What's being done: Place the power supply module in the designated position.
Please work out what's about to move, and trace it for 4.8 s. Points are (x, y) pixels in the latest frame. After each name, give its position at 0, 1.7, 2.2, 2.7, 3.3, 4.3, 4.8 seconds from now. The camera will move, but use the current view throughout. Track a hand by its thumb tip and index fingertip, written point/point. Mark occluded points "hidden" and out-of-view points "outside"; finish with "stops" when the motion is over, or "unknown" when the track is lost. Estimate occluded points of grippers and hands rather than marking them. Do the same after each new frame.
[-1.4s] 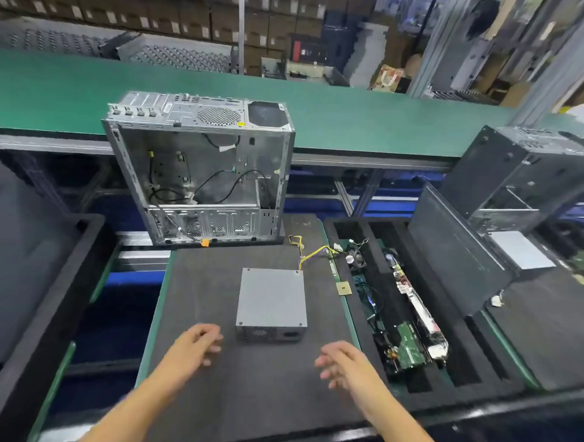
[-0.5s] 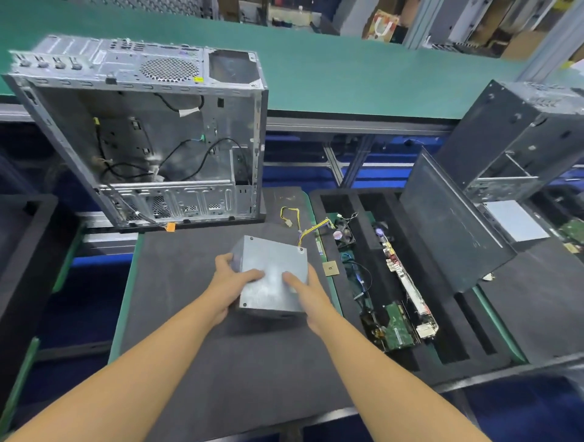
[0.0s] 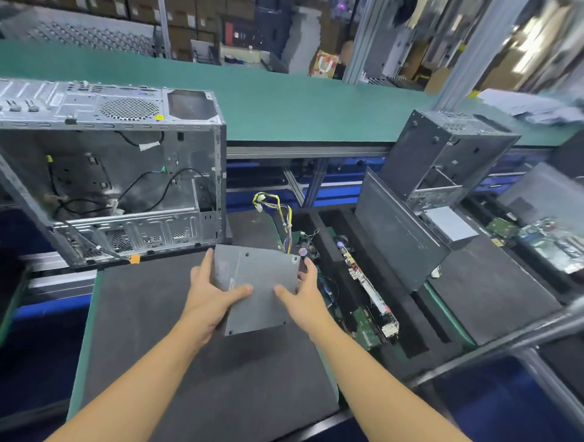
grey power supply with yellow wires: (257, 288) (393, 189) (388, 197) (384, 179) (353, 202) (347, 217) (343, 231)
black CPU cooler fan with purple label: (304, 252) hidden hidden (332, 206) (286, 233) (299, 216) (299, 216)
left hand: (252, 287)/(215, 248) (348, 239)/(345, 226) (348, 242)/(341, 225) (328, 227)/(316, 206) (273, 260)/(268, 241) (308, 225)/(303, 222) (315, 227)/(317, 227)
right hand: (273, 288)/(301, 259) (390, 175)/(415, 158) (387, 183)/(413, 167) (386, 162)/(415, 143) (344, 193)/(357, 170) (335, 206)/(347, 186) (329, 226)/(343, 208)

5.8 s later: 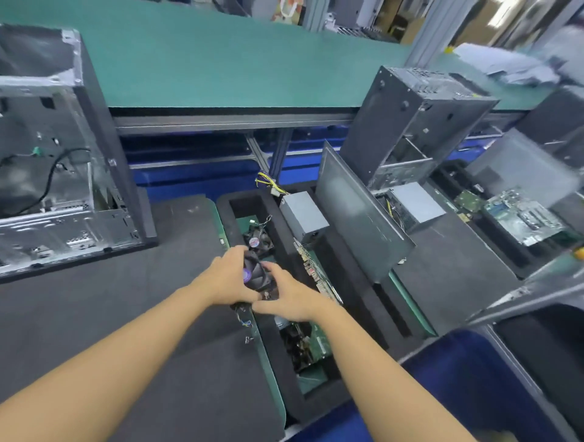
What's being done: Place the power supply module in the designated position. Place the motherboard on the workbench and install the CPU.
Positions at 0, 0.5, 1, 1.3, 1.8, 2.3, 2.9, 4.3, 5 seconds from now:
black CPU cooler fan with purple label: (256, 276) (318, 358) (332, 376) (325, 365) (311, 361) (304, 372) stops
green motherboard: (316, 272) (316, 272) (316, 272) (316, 272) (316, 272) (316, 272) (316, 272) (328, 296) (338, 255)
left hand: (264, 299)/(248, 253) (317, 364)/(299, 331) (335, 387)/(311, 350) (333, 373)/(312, 340) (307, 368)/(293, 326) (236, 309)/(239, 302) (99, 362)/(111, 353) (228, 318)/(232, 321) (228, 299)/(233, 300)
right hand: (257, 311)/(263, 266) (297, 379)/(314, 320) (311, 401)/(322, 345) (312, 388)/(322, 335) (304, 375)/(317, 331) (261, 320)/(257, 304) (179, 323)/(171, 324) (316, 274)/(324, 272) (347, 218)/(357, 219)

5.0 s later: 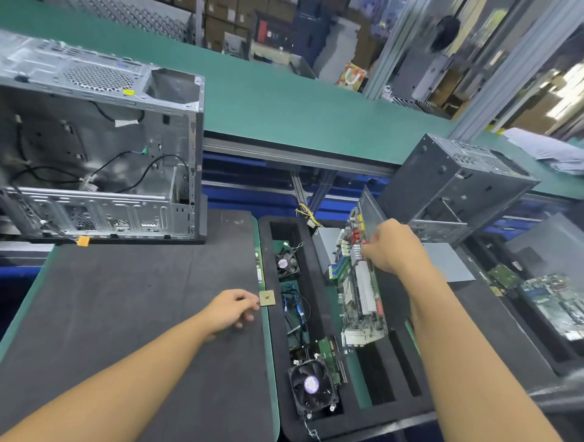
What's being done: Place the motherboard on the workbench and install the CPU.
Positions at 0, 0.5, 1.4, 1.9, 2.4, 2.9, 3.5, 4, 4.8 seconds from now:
green motherboard: (360, 283) (222, 287) (152, 353) stops
small square CPU chip: (266, 297) (266, 297) (266, 297) (266, 297) (266, 297) (265, 298) (207, 303) (142, 321) (125, 340)
left hand: (254, 300)/(258, 304) (161, 278)/(168, 297) (83, 322)/(71, 345) (81, 325)/(86, 321) (190, 318)/(195, 315) (213, 309)/(215, 305) (195, 314)/(197, 292) (133, 337)/(139, 311) (110, 359)/(117, 333)
right hand: (374, 250)/(382, 251) (246, 245)/(263, 259) (210, 326)/(214, 336) (211, 338)/(217, 328) (283, 331)/(279, 325) (269, 306)/(268, 292) (207, 307)/(210, 300) (141, 342)/(147, 313) (139, 349)/(133, 325)

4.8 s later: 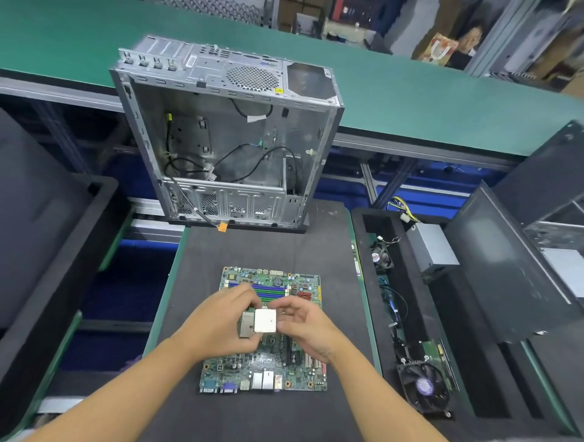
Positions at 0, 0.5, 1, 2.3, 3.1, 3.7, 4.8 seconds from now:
small square CPU chip: (266, 320) (238, 326) (242, 323) (251, 324) stops
left hand: (258, 335)/(260, 312) (234, 342)/(233, 321) (239, 335)/(240, 316) (254, 337)/(253, 308) (253, 342)/(253, 325) (254, 337)/(256, 322) (255, 335)/(255, 325)
right hand: (275, 329)/(268, 307) (282, 325)/(281, 314) (262, 317)/(262, 316) (263, 301)/(267, 310) stops

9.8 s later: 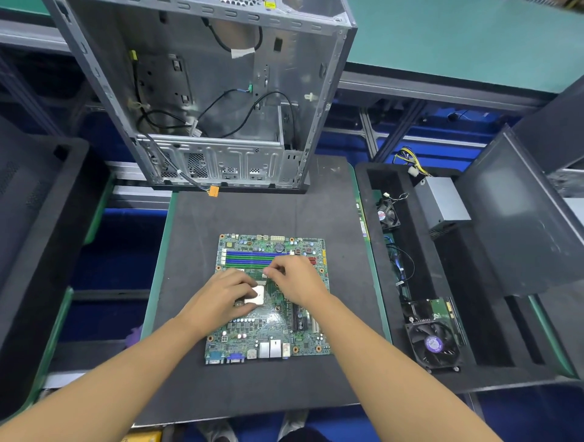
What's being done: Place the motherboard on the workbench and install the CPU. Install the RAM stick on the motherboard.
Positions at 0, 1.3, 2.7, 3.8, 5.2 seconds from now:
left hand: (255, 308)/(250, 300) (257, 309)/(252, 301) (255, 304)/(255, 299) (274, 276)/(273, 274) (366, 236)/(356, 227)
right hand: (265, 266)/(269, 275) (265, 274)/(269, 282) (266, 307)/(278, 322) (298, 292)/(293, 302) (368, 203)/(364, 193)

